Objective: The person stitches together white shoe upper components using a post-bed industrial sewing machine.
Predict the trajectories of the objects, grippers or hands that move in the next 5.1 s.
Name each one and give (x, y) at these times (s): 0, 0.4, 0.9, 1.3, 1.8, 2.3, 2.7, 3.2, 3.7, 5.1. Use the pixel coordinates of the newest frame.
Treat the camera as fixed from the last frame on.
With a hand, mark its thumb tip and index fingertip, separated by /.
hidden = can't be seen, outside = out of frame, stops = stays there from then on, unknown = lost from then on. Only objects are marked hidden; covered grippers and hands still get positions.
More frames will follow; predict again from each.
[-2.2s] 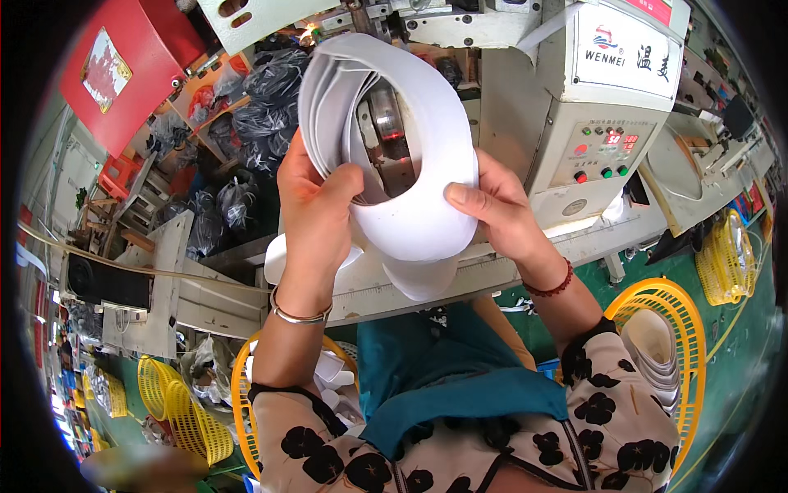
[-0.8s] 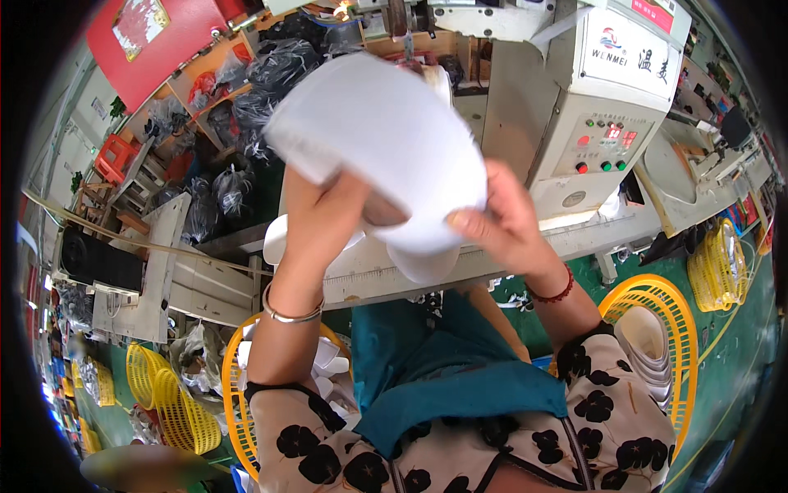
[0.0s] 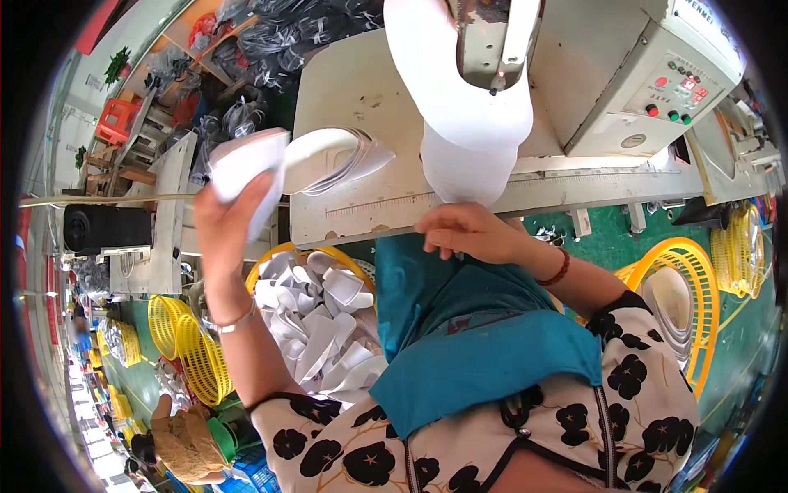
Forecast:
bunch of white shoe uppers: (250, 173) (304, 152) hidden hidden hidden hidden hidden hidden hidden hidden
bunch of white shoe uppers: (462, 92) (462, 92) (433, 93) (457, 102) (456, 112) (457, 99) (468, 85) (501, 77) (483, 72) (390, 197)
left hand: (263, 180)/(258, 162) (353, 159)/(342, 157) (365, 72)/(396, 56) (420, 78)/(430, 55) (426, 91)/(430, 69) (395, 87)/(407, 70) (422, 90)/(422, 72) (422, 77)/(428, 52) (370, 34)/(401, 22) (250, 191)/(359, 112)
right hand: (433, 236)/(418, 228) (481, 219)/(470, 213) (505, 80)/(489, 80) (529, 70)/(494, 82) (531, 85)/(493, 69) (512, 94)/(484, 69) (520, 70)/(501, 48) (585, 61)/(538, 41) (546, 37)/(515, 16) (485, 166)/(483, 72)

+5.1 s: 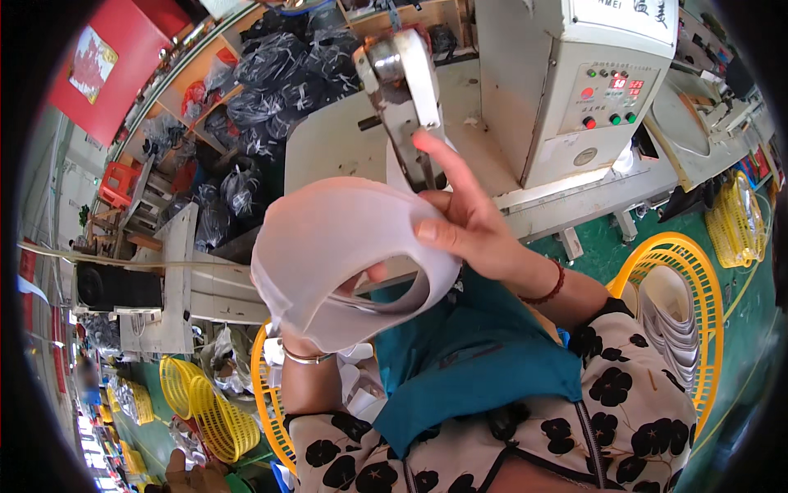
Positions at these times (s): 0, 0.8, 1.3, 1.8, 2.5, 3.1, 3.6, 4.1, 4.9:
bunch of white shoe uppers: (351, 256) (340, 293) (228, 232) (284, 225) hidden hidden hidden hidden hidden
bunch of white shoe uppers: hidden (428, 206) (428, 206) (428, 206) (430, 193) (437, 179) (427, 151) (421, 136) (419, 142)
left hand: (247, 260)/(320, 193) (365, 315)/(338, 250) (276, 231)/(273, 224) (330, 212)/(317, 225) (389, 168)/(382, 152) (363, 169)/(369, 142) (355, 125)/(383, 113) (368, 127)/(365, 108) (363, 131)/(347, 88)
right hand: (423, 220)/(417, 139) (381, 330)/(354, 249) (416, 292)/(401, 243) (472, 207)/(474, 175) (468, 154)/(457, 142) (476, 142)/(449, 127) (472, 132)/(442, 110) (468, 118)/(456, 91) (464, 140)/(455, 94)

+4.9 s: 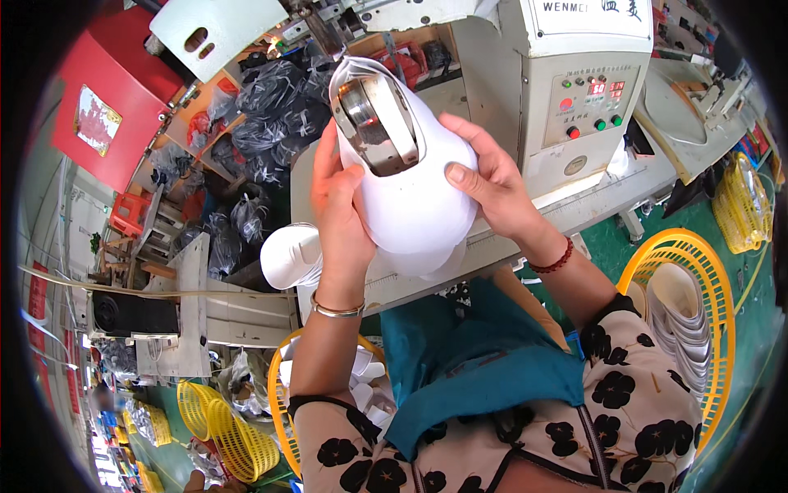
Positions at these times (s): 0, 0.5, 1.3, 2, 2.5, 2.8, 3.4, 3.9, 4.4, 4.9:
bunch of white shoe uppers: (406, 173) (404, 160) (381, 149) (285, 289) (285, 259) (282, 258) hidden hidden hidden hidden
bunch of white shoe uppers: (433, 264) (433, 264) (433, 264) (433, 264) (433, 264) (433, 264) (428, 226) (426, 227) (426, 230) (430, 234)
left hand: (355, 166)/(338, 123) (345, 147)/(329, 114) (292, 149)/(303, 127) (238, 286)/(254, 260) (307, 267)/(307, 255) (312, 267)/(309, 255) (381, 214)/(384, 195) (385, 204)/(395, 186) (384, 217)/(381, 200) (391, 216)/(385, 200)
right hand: (450, 166)/(440, 121) (454, 150)/(434, 103) (391, 108)/(362, 52) (393, 307)/(368, 277) (427, 285)/(414, 282) (476, 210)/(466, 198) (465, 194)/(449, 195) (454, 202)/(434, 201) (452, 205)/(432, 200) (453, 212)/(436, 210)

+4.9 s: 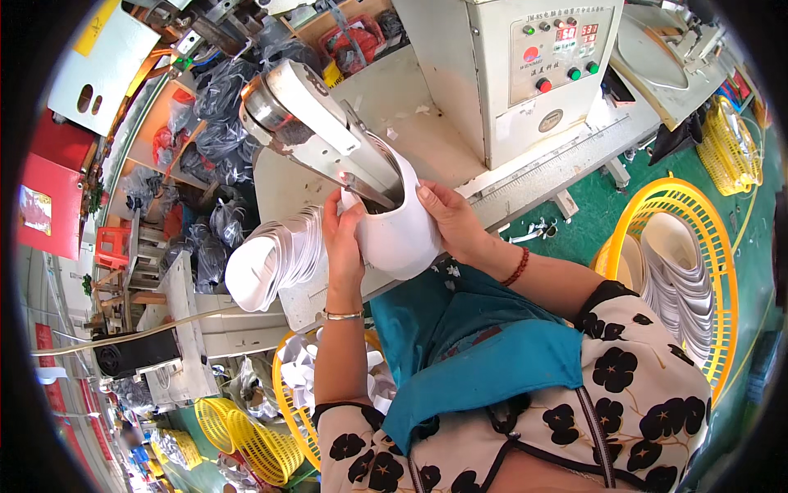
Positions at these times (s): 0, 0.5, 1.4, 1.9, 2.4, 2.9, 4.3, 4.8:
bunch of white shoe uppers: (394, 222) (393, 224) (387, 201) (376, 196) (361, 161) (346, 158) (190, 241) (323, 340)
left hand: (355, 204)/(348, 187) (354, 213)/(346, 198) (314, 208)/(335, 180) (302, 212)/(333, 177) (305, 190)/(325, 152) (291, 192)/(303, 148) (280, 248)/(305, 193) (274, 356)/(293, 315)
right hand: (420, 188)/(403, 188) (423, 195)/(410, 188) (418, 143)/(391, 137) (414, 139)/(383, 134) (402, 116)/(383, 90) (393, 108)/(371, 50) (278, 272)/(128, 139) (362, 319)/(332, 290)

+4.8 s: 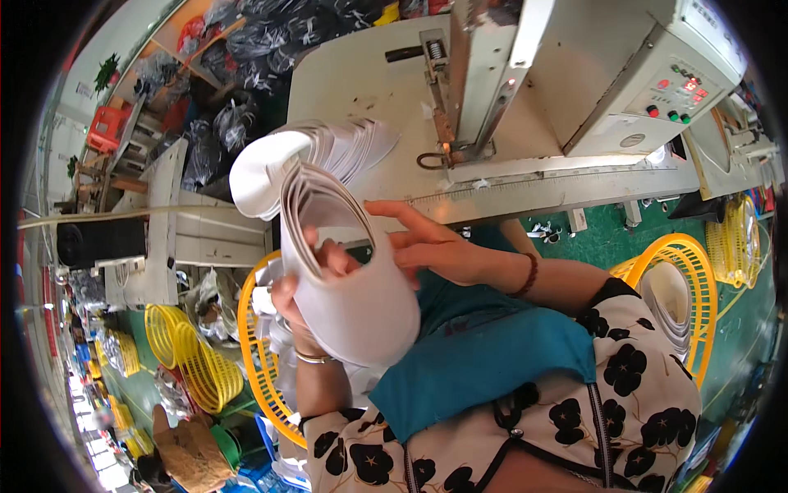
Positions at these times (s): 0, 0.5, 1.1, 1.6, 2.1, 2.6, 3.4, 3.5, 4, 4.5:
bunch of white shoe uppers: (345, 271) (230, 203) hidden hidden hidden hidden hidden hidden hidden hidden
large stack of nested white shoe uppers: (314, 158) (314, 158) (314, 159) (393, 221) (624, 303) (656, 310) (647, 376) (646, 383) (635, 405) (630, 399)
yellow plastic basket: (666, 299) (666, 299) (666, 299) (666, 299) (666, 299) (666, 299) (666, 299) (666, 299) (651, 354) (651, 355)
left hand: (279, 277)/(316, 231) (258, 216)/(255, 215) (332, 176)/(329, 167) (324, 259)/(304, 240) (437, 312)/(428, 264) (601, 332)/(637, 302) (621, 378)/(632, 386) (622, 378)/(635, 387) (604, 347)/(616, 346) (605, 349)/(613, 346)
right hand: (400, 259)/(368, 216) (389, 205)/(383, 174) (357, 159)/(395, 124) (357, 251)/(405, 162) (498, 291)/(534, 202) (638, 306)/(644, 274) (640, 409)/(633, 395) (637, 416)/(630, 404) (630, 433)/(616, 427) (628, 430)/(621, 441)

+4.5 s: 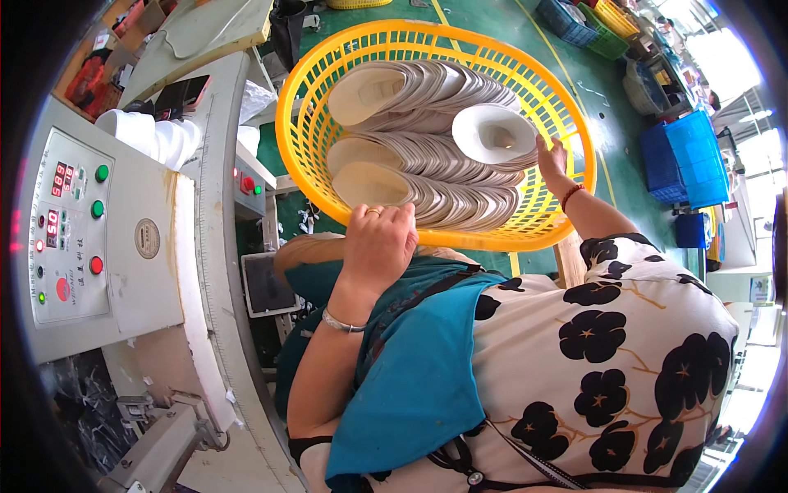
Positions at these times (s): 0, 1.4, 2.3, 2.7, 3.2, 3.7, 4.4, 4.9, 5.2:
large stack of nested white shoe uppers: (496, 136) (468, 126) hidden hidden hidden hidden hidden hidden hidden
yellow plastic basket: (436, 136) (417, 144) (364, 124) stops
left hand: (412, 225)/(410, 209) (396, 266)/(393, 240) (427, 462)/(410, 475) (419, 473)/(418, 474) outside (401, 468)/(391, 473) (355, 473)/(337, 472) (158, 415)/(143, 410) (148, 412)/(142, 407)
right hand: (535, 137)/(546, 140) (457, 128)/(450, 111) (287, 351)/(283, 361) (265, 394)/(260, 404) (170, 270)/(173, 284) (120, 162)/(138, 185) (181, 304)/(195, 302) (221, 334)/(228, 320) (218, 330)/(227, 316)

